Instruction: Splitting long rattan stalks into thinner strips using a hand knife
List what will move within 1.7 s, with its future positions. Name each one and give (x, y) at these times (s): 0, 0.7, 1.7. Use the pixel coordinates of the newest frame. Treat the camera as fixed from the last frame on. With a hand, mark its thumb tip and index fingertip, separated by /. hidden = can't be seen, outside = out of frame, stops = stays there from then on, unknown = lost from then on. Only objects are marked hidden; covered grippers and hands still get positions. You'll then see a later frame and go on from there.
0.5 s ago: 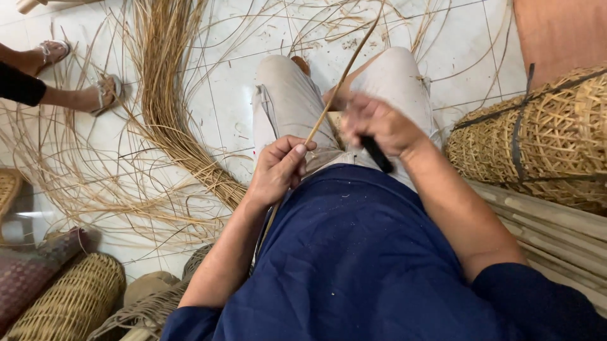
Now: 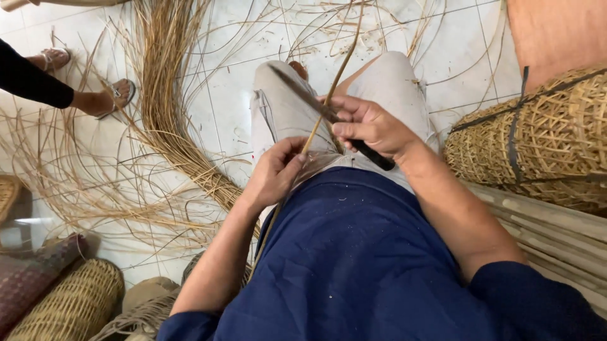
black-handled knife: (330, 115) (311, 133) (304, 137)
left hand: (305, 155)/(311, 141) (309, 135)/(314, 141) (311, 140)/(314, 145)
right hand: (334, 128)/(320, 100) (316, 146)/(302, 120) (312, 152)/(299, 126)

